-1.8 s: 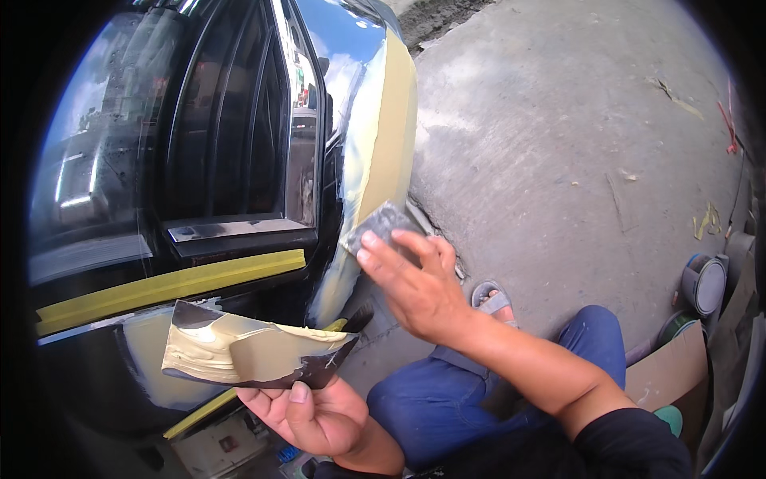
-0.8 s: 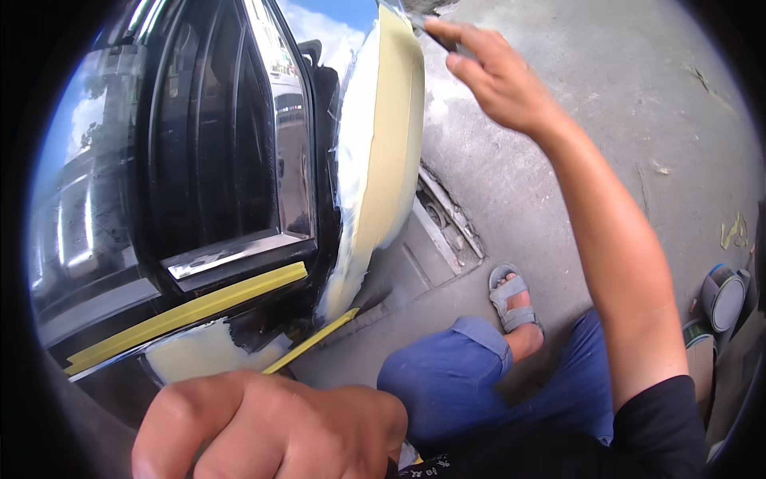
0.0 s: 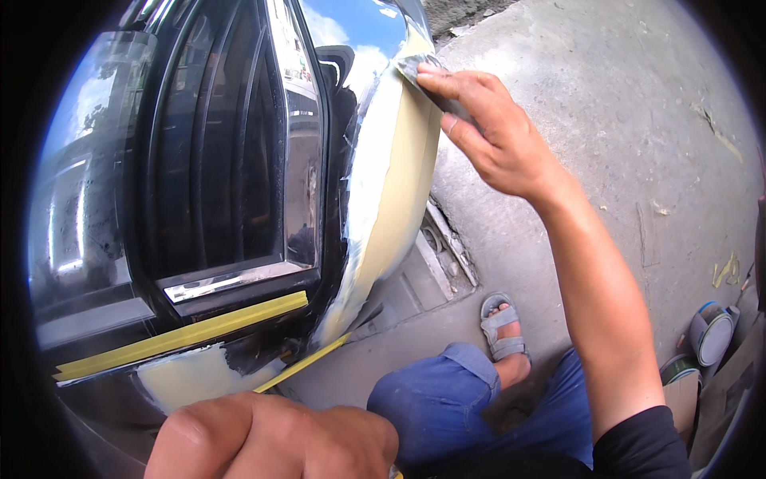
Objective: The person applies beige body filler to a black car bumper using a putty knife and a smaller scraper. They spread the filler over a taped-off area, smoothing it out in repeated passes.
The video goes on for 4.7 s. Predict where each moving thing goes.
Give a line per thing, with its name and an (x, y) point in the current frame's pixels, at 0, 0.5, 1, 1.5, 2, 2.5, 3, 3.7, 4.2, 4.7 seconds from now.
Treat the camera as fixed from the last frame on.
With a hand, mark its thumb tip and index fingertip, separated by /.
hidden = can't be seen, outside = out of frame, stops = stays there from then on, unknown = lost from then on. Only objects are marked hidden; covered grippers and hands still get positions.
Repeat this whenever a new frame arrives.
dark flat plate with beige filler: hidden (132, 438) (205, 450) (227, 453) (230, 443) (242, 423) (260, 359) (347, 285) (286, 282) (284, 297)
thin gray metal scraper: (437, 86) (417, 183) (397, 256) (385, 300) (395, 264) (437, 232) (418, 302) (517, 267) (522, 191) (490, 104)
right hand: (455, 117)/(426, 77) (430, 232)/(409, 194) (399, 304)/(384, 274) (389, 337)/(375, 315) (393, 314)/(380, 276) (440, 264)/(444, 218) (424, 334)/(418, 298) (524, 324)/(500, 301) (518, 220)/(503, 173) (481, 77)/(461, 73)

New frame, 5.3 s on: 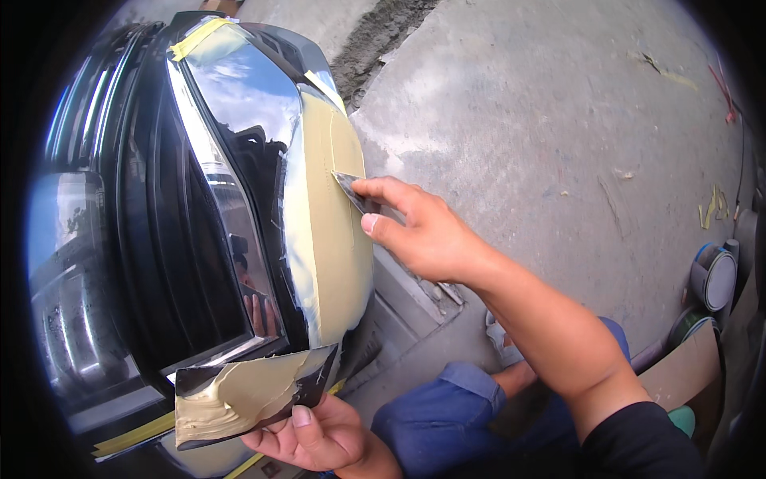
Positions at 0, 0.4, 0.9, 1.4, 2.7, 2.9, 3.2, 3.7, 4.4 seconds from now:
dark flat plate with beige filler: (254, 393) (254, 419) (253, 426) (254, 426) (247, 426) (248, 425) (248, 425) (268, 399) (262, 368)
thin gray metal scraper: (361, 198) (378, 270) (370, 267) (370, 225) (387, 285) (381, 299) (383, 279) (394, 340) (369, 113)
left hand: (295, 413)/(228, 389) (296, 437)/(243, 412) (297, 442)/(231, 421) (298, 442)/(233, 419) (295, 445)/(228, 429) (296, 443)/(228, 428) (295, 444)/(228, 429) (311, 440)/(249, 397) (306, 407)/(235, 367)
right hand: (370, 222)/(362, 187) (385, 301)/(374, 263) (381, 300)/(366, 265) (390, 257)/(373, 214) (400, 318)/(389, 280) (390, 330)/(380, 298) (394, 312)/(385, 272) (407, 373)/(396, 318) (381, 132)/(364, 103)

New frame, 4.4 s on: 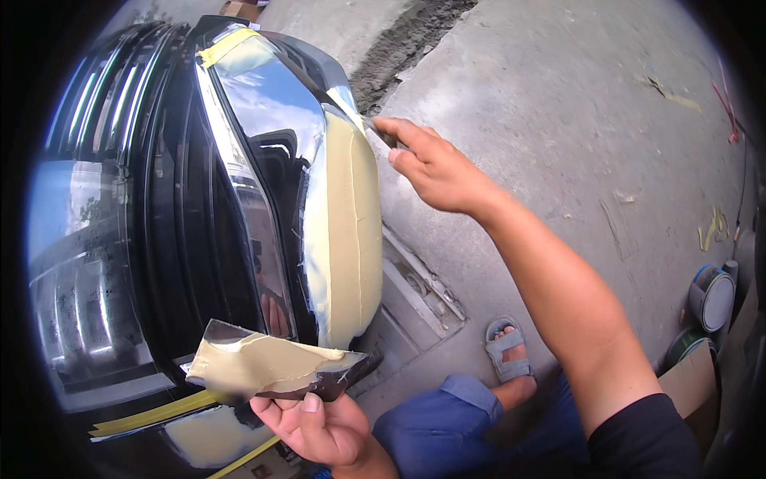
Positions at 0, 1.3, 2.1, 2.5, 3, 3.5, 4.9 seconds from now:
dark flat plate with beige filler: (273, 364) (273, 393) (299, 332) (276, 361) (273, 369) (262, 393) (276, 370)
thin gray metal scraper: (385, 135) (381, 343) (404, 322) (382, 148) (359, 194) (371, 294) (359, 243)
left hand: (312, 402)/(246, 361) (311, 430)/(254, 389) (335, 392)/(289, 356) (318, 401)/(261, 366) (308, 405)/(257, 369) (300, 422)/(248, 390) (308, 407)/(250, 371)
right hand: (396, 154)/(381, 125) (389, 376)/(377, 336) (426, 356)/(389, 347) (396, 162)/(385, 139) (369, 210)/(358, 176) (371, 331)/(365, 288) (373, 286)/(358, 235)

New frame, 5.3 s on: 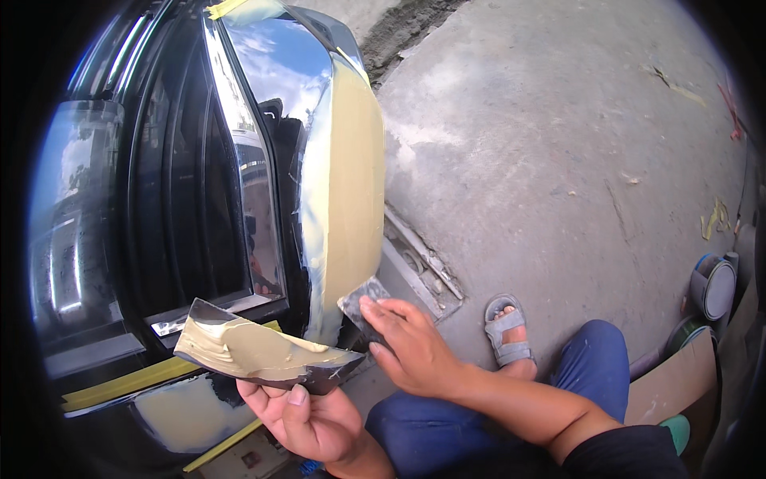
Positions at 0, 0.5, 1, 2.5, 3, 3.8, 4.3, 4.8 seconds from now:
dark flat plate with beige filler: (261, 352) (264, 334) hidden (274, 315) (301, 301) (274, 314) (313, 260) (321, 258)
thin gray metal scraper: (371, 311) (414, 198) (369, 158) (387, 198) (409, 331) (388, 212) (448, 217) (450, 233)
left hand: (295, 396)/(240, 350) (301, 381)/(240, 325) unknown
right hand: (378, 348)/(368, 304) (428, 230)/(411, 180) (391, 196)/(374, 148) (407, 240)/(389, 196) (446, 364)/(413, 313) (403, 242)/(391, 206) (465, 264)/(452, 211) (468, 280)/(446, 255)

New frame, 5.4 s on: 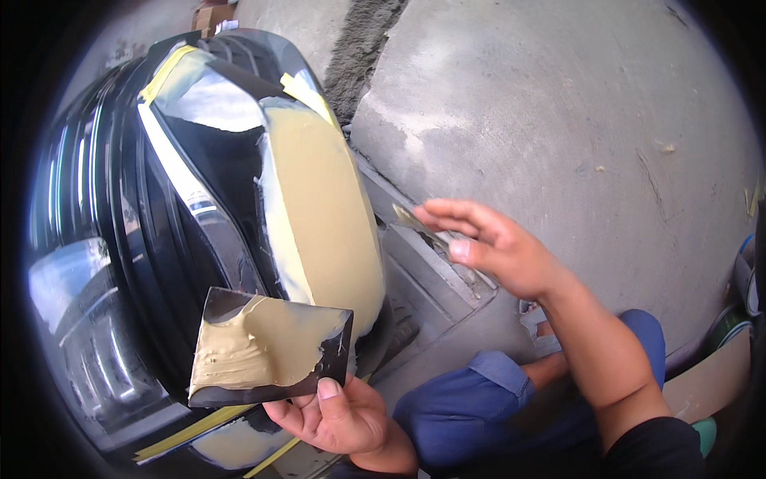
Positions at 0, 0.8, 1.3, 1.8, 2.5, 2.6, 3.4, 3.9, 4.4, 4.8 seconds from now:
dark flat plate with beige filler: (272, 347) (249, 353) (246, 355) (247, 357) (247, 366) (246, 368) stops
thin gray metal scraper: (429, 232) (381, 225) (380, 202) (404, 196) (389, 247) (397, 236) (384, 234) (379, 222) (377, 207) (404, 270)
left hand: (324, 391)/(255, 366) (303, 385)/(235, 362) (300, 389)/(233, 366) (303, 388)/(236, 364) (305, 397)/(234, 373) (302, 399)/(233, 378) (300, 406)/(234, 386) stops
right hand: (454, 246)/(428, 209) (394, 222)/(380, 212) (389, 205)/(374, 191) (392, 170)/(376, 162) (403, 259)/(385, 224) (415, 253)/(397, 222) (395, 244)/(381, 215) (389, 236)/(376, 204) (395, 225)/(377, 194) (418, 286)/(402, 254)

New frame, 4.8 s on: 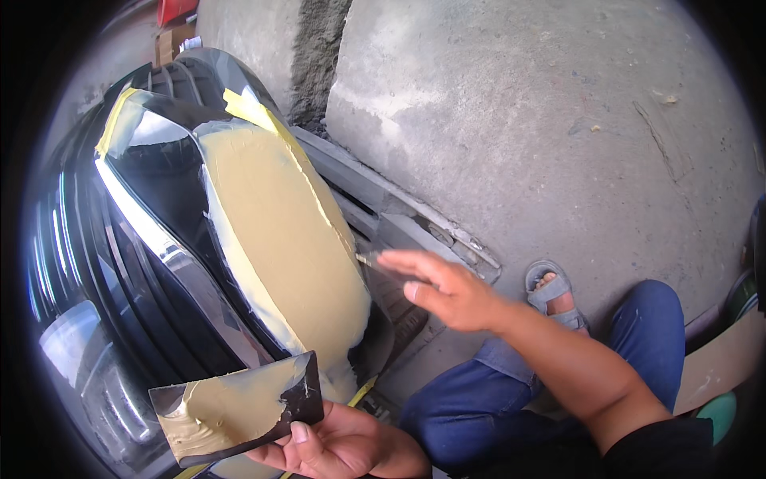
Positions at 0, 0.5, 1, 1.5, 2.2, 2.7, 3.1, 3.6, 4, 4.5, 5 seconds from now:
dark flat plate with beige filler: (237, 407) (239, 414) (244, 410) (243, 417) (250, 413) (284, 352) (259, 388) (262, 370) (269, 361) (265, 384) (274, 358)
thin gray metal scraper: (388, 272) (382, 291) (377, 255) (353, 243) (376, 278) (391, 364) (330, 169) (387, 285) (398, 312) (346, 234) (376, 386)
left hand: (293, 430)/(230, 419) (293, 439)/(232, 424) (296, 435)/(236, 421) (293, 441)/(235, 430) (299, 440)/(236, 419) (314, 404)/(264, 353) (299, 422)/(238, 390) (301, 409)/(240, 375) (304, 406)/(246, 354) (304, 421)/(242, 381) (310, 408)/(257, 357)
right hand: (405, 288)/(383, 255) (400, 307)/(377, 272) (389, 265)/(370, 233) (377, 262)/(352, 224) (393, 296)/(372, 259) (432, 403)/(380, 363) (347, 172)/(323, 142) (406, 307)/(383, 275) (431, 339)/(385, 304) (367, 258)/(344, 212) (439, 413)/(369, 394)

